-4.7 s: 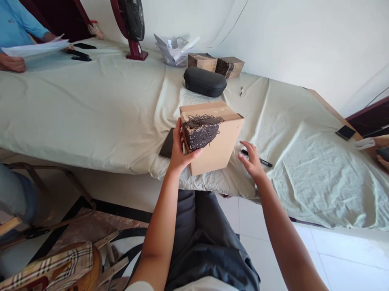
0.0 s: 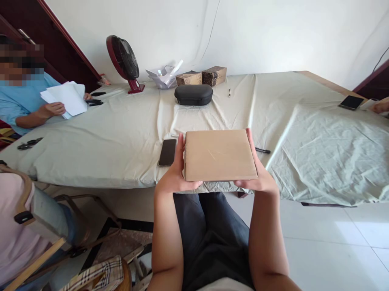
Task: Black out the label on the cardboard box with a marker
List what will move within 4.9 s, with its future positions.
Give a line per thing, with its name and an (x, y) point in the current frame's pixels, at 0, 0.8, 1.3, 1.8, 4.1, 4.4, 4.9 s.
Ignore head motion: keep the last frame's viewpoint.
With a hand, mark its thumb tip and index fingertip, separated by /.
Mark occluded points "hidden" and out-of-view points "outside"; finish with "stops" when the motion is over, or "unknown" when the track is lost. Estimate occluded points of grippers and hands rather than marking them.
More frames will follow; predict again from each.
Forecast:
cardboard box with black scribbled label: (219, 155) (224, 161) (214, 141) (225, 150) hidden (214, 152) (217, 148)
black marker pen: (262, 150) (262, 150) (262, 150) (262, 150) (261, 159) (249, 150) (275, 154)
left hand: (202, 183)/(178, 134) (205, 160)/(197, 137) (227, 177)/(194, 137) (197, 168)/(197, 146) unknown
right hand: (238, 186)/(243, 129) (249, 167)/(247, 134) unknown

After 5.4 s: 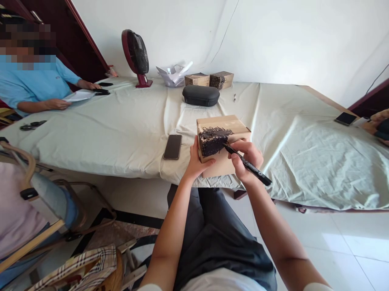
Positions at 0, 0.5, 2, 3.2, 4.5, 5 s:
cardboard box with black scribbled label: (222, 143) (220, 136) (218, 138) (212, 140) hidden (211, 137)
black marker pen: (247, 164) (270, 167) (264, 120) (270, 149) (256, 158) (252, 152)
left hand: (216, 160)/(199, 136) (218, 159)/(195, 134) (218, 162)/(193, 137) (211, 160)/(188, 137) unknown
right hand: (232, 152)/(228, 151) (238, 152)/(237, 157) (239, 122)/(246, 128) (262, 145)/(259, 141) (239, 143)/(237, 143) (233, 143)/(235, 148)

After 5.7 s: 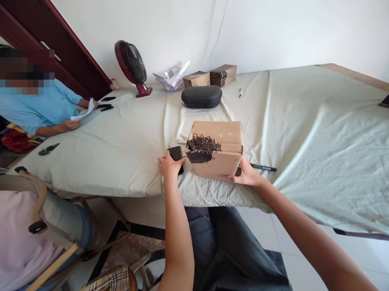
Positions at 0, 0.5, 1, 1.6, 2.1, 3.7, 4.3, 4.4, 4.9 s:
cardboard box with black scribbled label: (215, 149) (218, 147) (223, 145) (219, 150) (219, 154) (202, 154) stops
black smartphone: (176, 157) (167, 163) (201, 164) (173, 158) (169, 164) stops
left hand: (183, 159)/(169, 151) (177, 158)/(151, 149) (216, 169)/(183, 139) (179, 161)/(166, 148) (216, 177)/(185, 141) unknown
right hand: (225, 179)/(235, 142) (226, 175)/(238, 140) (226, 174)/(235, 140) (234, 171)/(241, 138) (232, 179)/(231, 148) (221, 178)/(221, 150) stops

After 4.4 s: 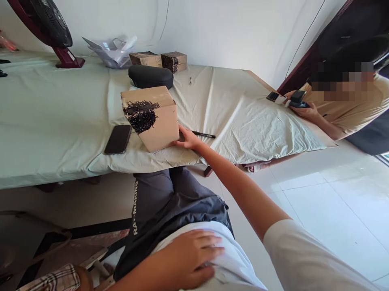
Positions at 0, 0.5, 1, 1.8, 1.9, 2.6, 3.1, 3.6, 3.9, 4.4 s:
left hand: (215, 278)/(225, 254) outside outside/(203, 288) (195, 277)/(207, 265) (192, 276)/(206, 263) (179, 274)/(189, 261) (180, 275)/(193, 264) outside/(185, 278) outside/(191, 284) outside
right hand: (173, 144)/(172, 123) (173, 143)/(172, 123) (173, 143)/(171, 123) (172, 143)/(170, 123) (172, 142)/(170, 124) (179, 135)/(181, 115) (179, 134)/(180, 117) (180, 133)/(180, 117) stops

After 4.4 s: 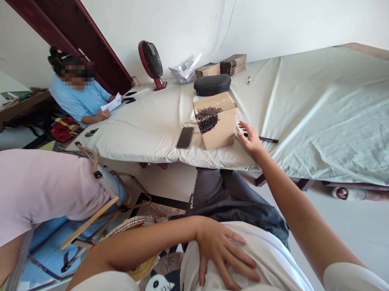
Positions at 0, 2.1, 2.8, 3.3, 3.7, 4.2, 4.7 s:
cardboard box with black scribbled label: (216, 120) (239, 108) (255, 100) (225, 126) (228, 110) (236, 104) (239, 114)
left hand: (201, 289)/outside (199, 149)/(193, 124) (223, 142)/(206, 114) (219, 144)/(188, 106) (206, 134)/(195, 119) (216, 135)/(194, 117) (219, 137)/(206, 118)
right hand: (237, 134)/(237, 121) (284, 138)/(284, 91) (252, 134)/(238, 119) (247, 149)/(245, 117) (241, 134)/(243, 119) (246, 129)/(242, 113) (246, 129)/(246, 115)

